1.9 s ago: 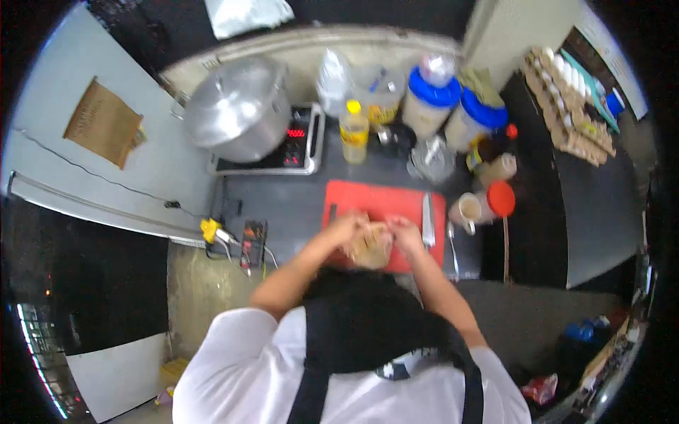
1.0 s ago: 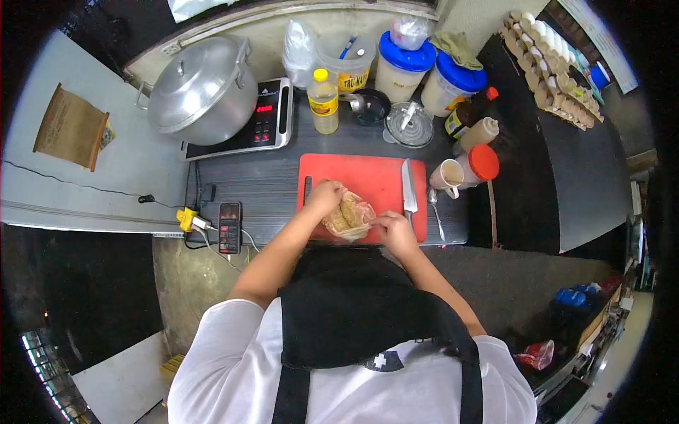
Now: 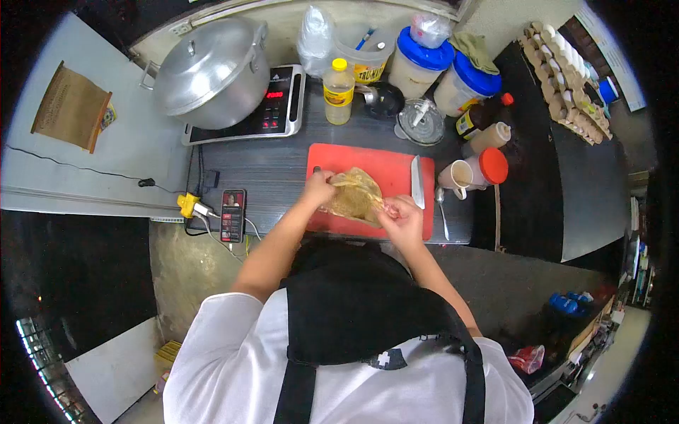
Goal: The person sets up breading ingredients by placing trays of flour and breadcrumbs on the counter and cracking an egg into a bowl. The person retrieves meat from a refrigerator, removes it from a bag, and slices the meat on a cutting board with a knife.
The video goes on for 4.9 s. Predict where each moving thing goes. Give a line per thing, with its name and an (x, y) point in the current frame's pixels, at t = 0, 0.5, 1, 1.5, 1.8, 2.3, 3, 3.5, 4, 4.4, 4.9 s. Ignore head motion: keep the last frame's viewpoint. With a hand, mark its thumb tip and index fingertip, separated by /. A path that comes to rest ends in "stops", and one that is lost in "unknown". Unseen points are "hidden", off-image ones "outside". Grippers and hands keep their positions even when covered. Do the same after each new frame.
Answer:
marinated meat slice: (360, 197) (404, 186) (384, 185) (371, 187) (400, 194) (397, 193) (402, 196) (400, 190) (395, 183) (396, 182) (391, 177)
steel kitchen knife: (417, 185) (417, 185) (417, 185) (422, 198) (445, 219) (428, 223) (421, 221) (405, 209) (405, 198) (406, 208) (407, 200)
left hand: (339, 191)/(338, 182) (320, 202)/(323, 184) (386, 184)/(390, 178) (375, 176)/(378, 172) (376, 195)/(365, 180) (392, 185)/(387, 159) (398, 200)/(413, 175) (402, 212)/(410, 179) (397, 209)/(404, 184) (405, 205)/(409, 185) (402, 200)/(406, 192)
right hand: (378, 207)/(385, 201) (425, 184)/(428, 176) (425, 174)/(429, 160) (418, 224)/(429, 210) (439, 244)/(453, 231) (429, 252)/(436, 239) (418, 249)/(424, 247) (403, 238)/(406, 239) (406, 224)/(404, 225) (404, 235)/(405, 237) (406, 227)/(406, 226)

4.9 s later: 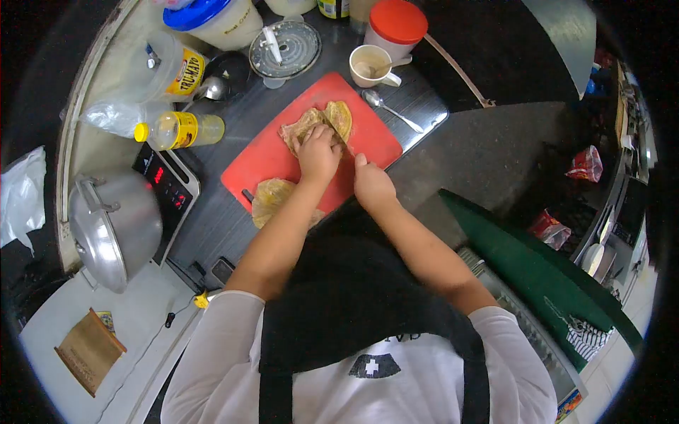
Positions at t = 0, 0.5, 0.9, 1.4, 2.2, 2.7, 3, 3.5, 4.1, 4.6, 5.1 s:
steel kitchen knife: (342, 139) (350, 149) (349, 130) (353, 160) (340, 149) (355, 161) (338, 151) (340, 170) (340, 171) (336, 165) (388, 175)
left hand: (336, 145)/(332, 134) (338, 145)/(333, 133) (343, 165)/(337, 147) (333, 161)/(317, 142) (332, 159)/(322, 146) (330, 161)/(324, 153) (331, 164)/(326, 154) (321, 175)/(313, 162) (321, 173)/(316, 164) (320, 174)/(316, 163) (299, 158)/(292, 142)
right hand: (363, 170)/(364, 167) (374, 181)/(373, 175) (373, 163)/(375, 162) (383, 181)/(382, 177) (373, 173)/(369, 170) (386, 186)/(383, 181) (374, 175)/(372, 171) (376, 198)/(375, 191) (372, 197)/(369, 190) (371, 192)/(369, 187) (419, 198)/(418, 190)

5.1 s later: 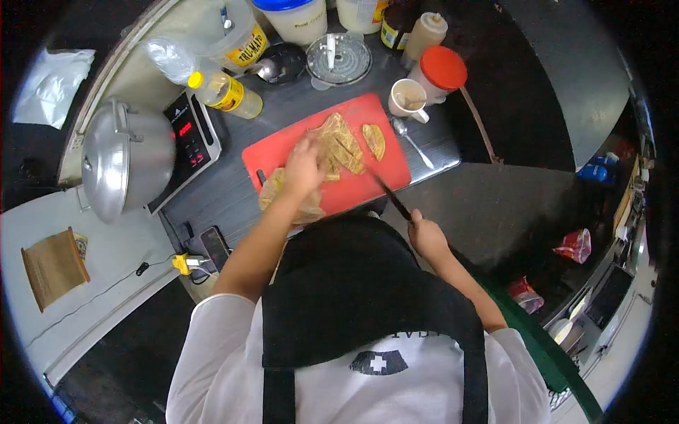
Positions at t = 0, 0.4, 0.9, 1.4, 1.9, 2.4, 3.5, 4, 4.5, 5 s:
clear plastic bag of marinated meat: (276, 191) (276, 191) (276, 191) (276, 191) (288, 198) (296, 193) (281, 199) (283, 202) (272, 192) (246, 182)
marinated meat slice: (339, 144) (337, 146) (368, 135) (334, 128) stops
steel kitchen knife: (393, 197) (404, 165) (411, 169) (404, 166) (399, 170) (379, 179) (309, 202) (325, 189) (309, 199) (320, 183)
left hand: (322, 157)/(320, 141) (320, 143)/(312, 135) (355, 127)/(342, 125) (284, 166)/(271, 157) (253, 208)/(248, 201) (270, 215)/(261, 213) (273, 222)/(273, 211) (258, 211)/(256, 204) (248, 188)/(244, 186) (254, 204)/(251, 196)
right hand: (413, 225)/(415, 219) (424, 191)/(425, 187) (433, 195)/(434, 189) (436, 199)/(435, 189) (423, 198)/(425, 187) (399, 215)/(403, 207) (346, 214)/(343, 205) (361, 189)/(352, 180) (352, 206)/(345, 198) (355, 205)/(349, 188)

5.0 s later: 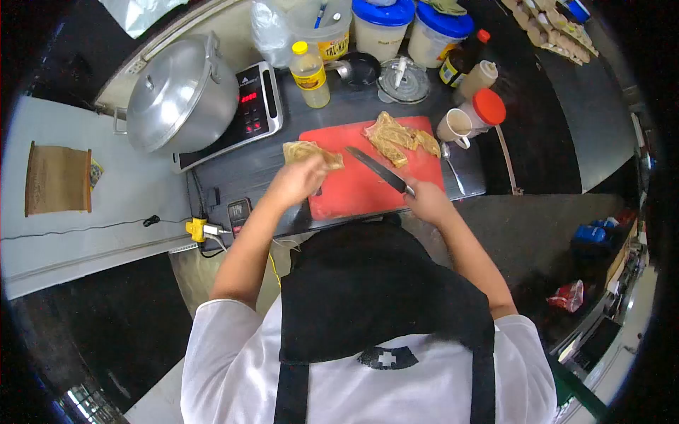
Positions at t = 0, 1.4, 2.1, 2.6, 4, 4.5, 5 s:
marinated meat slice: hidden (372, 179) (388, 182) (387, 180) (392, 177) (391, 174) (385, 170)
steel kitchen knife: (381, 172) (425, 202) (429, 195) (431, 196) (402, 180) (394, 172) (402, 177)
left hand: (319, 172)/(317, 165) (350, 183)/(337, 179) (385, 183)/(378, 168) (354, 169)/(342, 156) (395, 199)/(375, 161) (395, 195)/(376, 161) (402, 190)/(398, 173)
right hand: (408, 197)/(404, 182) (439, 230)/(444, 226) (446, 220)/(448, 212) (447, 222)/(449, 214) (425, 206)/(428, 203) (417, 192)/(414, 189) (425, 197)/(425, 197)

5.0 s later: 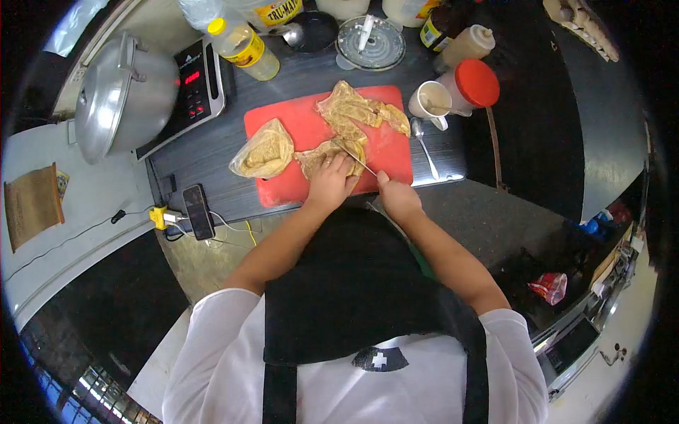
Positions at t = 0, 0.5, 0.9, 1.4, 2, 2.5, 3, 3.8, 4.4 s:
marinated meat slice: (331, 159) (329, 159) (330, 160) (343, 168) (345, 178) (332, 167) (331, 147) (329, 138) (328, 136)
steel kitchen knife: (360, 161) (361, 163) (358, 162) (380, 184) (423, 211) (410, 198) (386, 190) (347, 160) (347, 161)
small strip of meat trimming: hidden hidden hidden (357, 152) (395, 137) (394, 130) stops
left hand: (357, 179)/(352, 159) (355, 176)/(353, 165) (356, 175)/(355, 165) (345, 162)/(346, 150) (396, 146)/(399, 137) (317, 154)/(312, 148) (313, 123)/(319, 113) (335, 169)/(331, 154) (330, 167)/(328, 156)
right hand: (385, 186)/(386, 185) (388, 188)/(385, 181) (386, 190)/(382, 182) (408, 219)/(408, 210) (424, 244)/(430, 245) (415, 231)/(423, 228) (400, 223)/(408, 222) (369, 193)/(370, 191) (369, 198)/(371, 190)

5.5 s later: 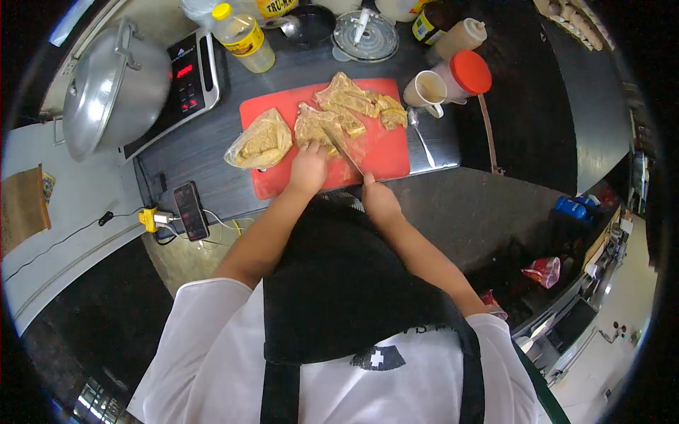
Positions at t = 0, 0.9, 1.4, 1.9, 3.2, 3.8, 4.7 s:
marinated meat slice: (326, 129) (325, 129) (323, 129) (323, 131) (340, 139) (353, 106) (346, 105)
steel kitchen knife: (347, 155) (329, 157) (331, 156) (343, 181) (415, 184) (427, 185) (357, 168)
left hand: (325, 160)/(325, 151) (318, 161)/(314, 154) (319, 162)/(315, 155) (315, 162)/(314, 153) (324, 136)/(318, 132) (314, 93)/(298, 80) (265, 143)/(252, 115)
right hand: (371, 192)/(371, 183) (347, 191)/(348, 182) (350, 193)/(350, 181) (358, 214)/(360, 205) (422, 218)/(429, 214) (436, 216)/(443, 210) (376, 191)/(380, 180)

